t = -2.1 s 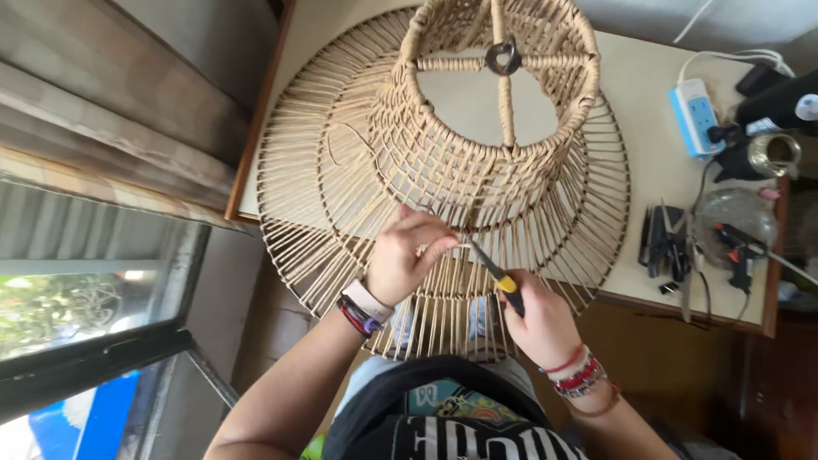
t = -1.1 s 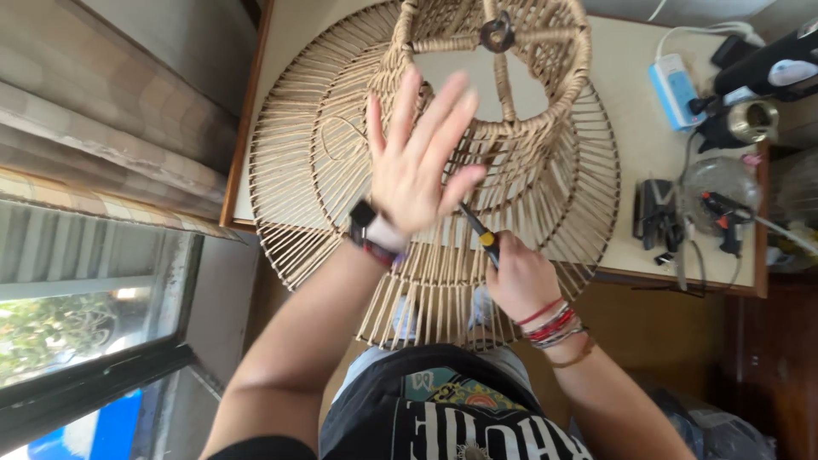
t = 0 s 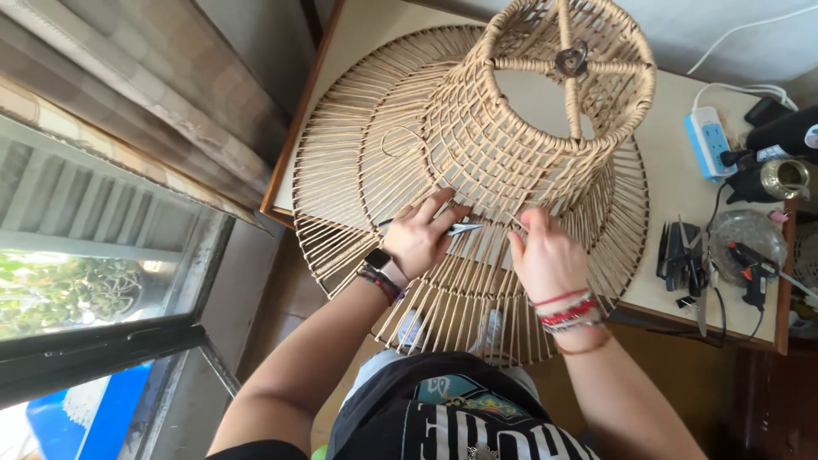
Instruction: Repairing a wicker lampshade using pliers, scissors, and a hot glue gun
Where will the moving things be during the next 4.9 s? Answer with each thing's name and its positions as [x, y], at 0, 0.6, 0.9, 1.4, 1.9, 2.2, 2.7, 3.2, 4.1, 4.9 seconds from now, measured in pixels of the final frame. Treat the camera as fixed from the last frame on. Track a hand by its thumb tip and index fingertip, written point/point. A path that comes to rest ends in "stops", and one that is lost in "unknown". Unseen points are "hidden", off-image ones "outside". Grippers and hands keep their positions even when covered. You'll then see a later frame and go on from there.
yellow and black needle-nose pliers: [437, 230] [433, 222] [436, 221] [433, 219] [409, 195] [412, 196] [411, 209] [413, 209] [439, 248] [570, 287]
loose wicker strand: [412, 141] [491, 213] [532, 231] [508, 226] [483, 218] [486, 217] [484, 216] [486, 210] [499, 218] [565, 227]
left hand: [449, 231]/[465, 212] [451, 220]/[463, 208] [452, 219]/[461, 210] [453, 215]/[461, 208] [422, 171]/[431, 157] [424, 180]/[437, 156] [428, 203]/[440, 160] [420, 192]/[435, 159] [449, 240]/[469, 208] [596, 292]/[603, 278]
right hand: [509, 236]/[524, 227] [512, 223]/[518, 226] [564, 253]/[566, 253] [542, 235]/[537, 238] [530, 222]/[528, 227] [532, 221]/[530, 232] [525, 222]/[548, 248] [526, 219]/[554, 247] [523, 214]/[540, 244] [622, 250]/[623, 255]

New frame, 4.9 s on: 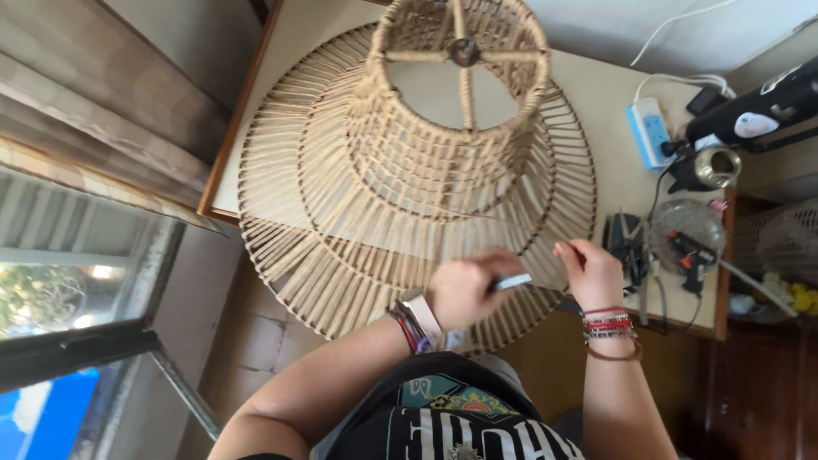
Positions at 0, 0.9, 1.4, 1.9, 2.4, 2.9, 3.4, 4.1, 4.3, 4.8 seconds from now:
yellow and black needle-nose pliers: [492, 284] [580, 277] [553, 267] [485, 248] [546, 262] [516, 247] [501, 238] [551, 232] [547, 229] [480, 259]
loose wicker strand: [505, 224] [514, 242] [485, 272] [440, 220] [442, 224] [449, 205] [442, 201] [496, 204] [494, 198] [418, 216]
left hand: [516, 289]/[523, 274] [607, 260]/[604, 261] [505, 302]/[498, 299] [435, 227]/[428, 232] [440, 214]/[434, 219] [464, 222]/[460, 227] [469, 222]/[465, 233] [509, 156]/[489, 119] [535, 123]/[499, 129] [460, 136]/[435, 125]
right hand: [558, 245]/[560, 249] [561, 346]/[547, 279] [560, 296]/[552, 296] [499, 284]/[472, 271] [498, 271]/[478, 267] [531, 271]/[506, 264] [525, 268]/[493, 258] [553, 251]/[549, 246] [547, 247]/[541, 240] [487, 273]/[481, 270]

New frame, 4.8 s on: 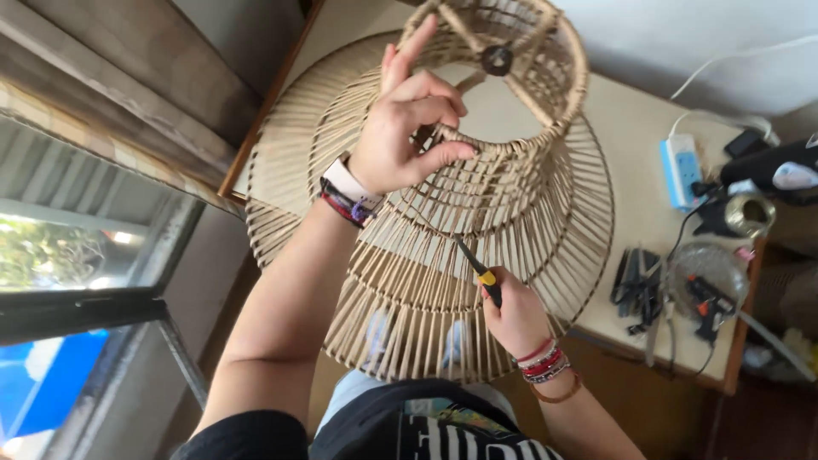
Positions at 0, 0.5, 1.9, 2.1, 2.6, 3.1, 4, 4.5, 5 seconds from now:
wicker lampshade: [454, 172] [436, 176] [449, 174] stops
yellow and black needle-nose pliers: [484, 276] [473, 319] [475, 314] [452, 295] [449, 283] [451, 281] [508, 300] [483, 282] [512, 282]
loose wicker strand: [428, 224] [420, 251] [378, 201] [377, 201] [372, 193] [370, 193] [379, 204] [377, 201] [387, 217]
left hand: [474, 154]/[451, 139] [415, 171]/[415, 124] [411, 262]/[428, 238] [410, 242]/[408, 241] [405, 235]/[399, 238] [406, 234]/[400, 237] [451, 266]/[454, 258] [446, 243]/[436, 245] [437, 269]/[434, 268]
right hand: [490, 290]/[483, 287] [473, 335]/[471, 325] [477, 339]/[481, 330] [455, 330]/[446, 306] [461, 321]/[434, 310] [463, 315]/[436, 305] [514, 321]/[517, 302] [496, 314]/[474, 302] [524, 305]/[529, 291]

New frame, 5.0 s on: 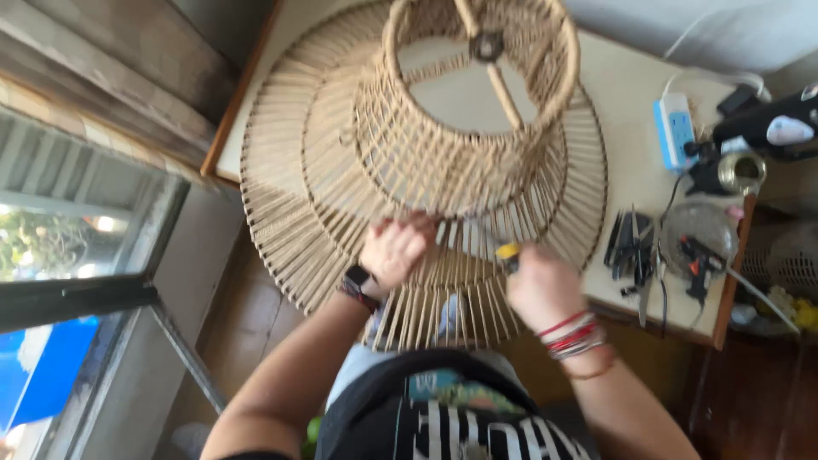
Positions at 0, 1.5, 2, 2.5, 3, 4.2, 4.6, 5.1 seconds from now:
yellow and black needle-nose pliers: [506, 249] [370, 222] [338, 177] [342, 175] [345, 189] [340, 189] [366, 230] [395, 268]
loose wicker strand: [377, 189] [445, 215] [445, 214] [440, 217] [439, 216] [440, 215] [446, 214] [494, 209]
left hand: [430, 238]/[427, 237] [377, 230]/[389, 212] [343, 159]/[366, 131] [349, 168]/[356, 132] [349, 187]/[360, 157] [342, 180]/[356, 148] [371, 219]/[385, 190] [406, 264]/[420, 251]
right hand: [519, 271]/[524, 257] [476, 212]/[483, 219] [483, 211]/[495, 235] [478, 210]/[495, 239] [476, 209]/[498, 237] [478, 206]/[505, 233] [480, 206]/[488, 226] [538, 215]/[540, 209]

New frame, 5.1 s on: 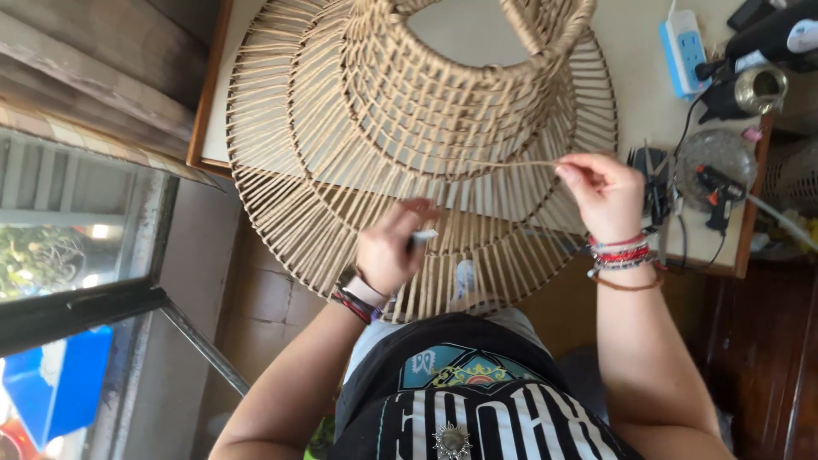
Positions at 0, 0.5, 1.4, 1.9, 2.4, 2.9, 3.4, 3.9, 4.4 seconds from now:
wicker lampshade: [441, 100] [441, 100] [449, 84] stops
yellow and black needle-nose pliers: [414, 240] [493, 146] [462, 64] [412, 148] [519, 243] [467, 236] [451, 209] [474, 208] [485, 213]
loose wicker strand: [511, 164] [527, 168] [482, 158] [482, 165] [458, 155] [415, 168] [417, 147] [423, 159] [442, 162]
left hand: [425, 234]/[438, 219] [493, 122]/[513, 64] [510, 61]/[477, 48] [450, 119]/[445, 89] [484, 202]/[490, 173] [416, 173]/[403, 174] [421, 150]/[411, 151] [419, 154]/[409, 144] [441, 162]/[435, 167]
right hand: [560, 164]/[562, 158] [573, 171]/[567, 170] [516, 148]/[513, 145] [523, 167]/[524, 158] [489, 276]/[482, 266] [461, 270]/[452, 265] [461, 254]/[434, 240] [483, 239]/[483, 221] [489, 247]/[478, 239]

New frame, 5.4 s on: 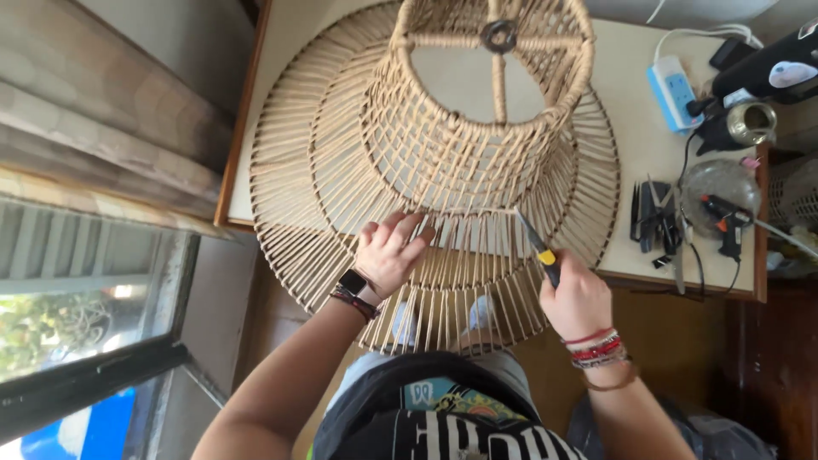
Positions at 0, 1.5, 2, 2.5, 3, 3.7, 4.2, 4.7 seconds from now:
yellow and black needle-nose pliers: [543, 253] [553, 242] [547, 232] [541, 222] [615, 256] [602, 242] [538, 271] [469, 285]
loose wicker strand: [470, 212] [488, 209] [484, 206] [478, 208] hidden hidden [495, 205] hidden
black-handled scissors: [660, 213] [660, 213] [660, 213] [660, 213] [660, 213] [654, 207] [647, 205] [533, 263]
left hand: [426, 241]/[427, 232] [429, 222]/[443, 198] [433, 228]/[431, 203] [432, 237]/[431, 211] [639, 263]/[629, 242] [606, 227]/[608, 226] [551, 253]/[552, 261] [480, 261]/[485, 273]
right hand: [549, 281]/[558, 259] [545, 257]/[549, 255] [543, 247]/[550, 245] [542, 237]/[546, 228] [602, 286]/[611, 256] [633, 234]/[651, 225] [648, 222]/[659, 207] [522, 291]/[519, 276]

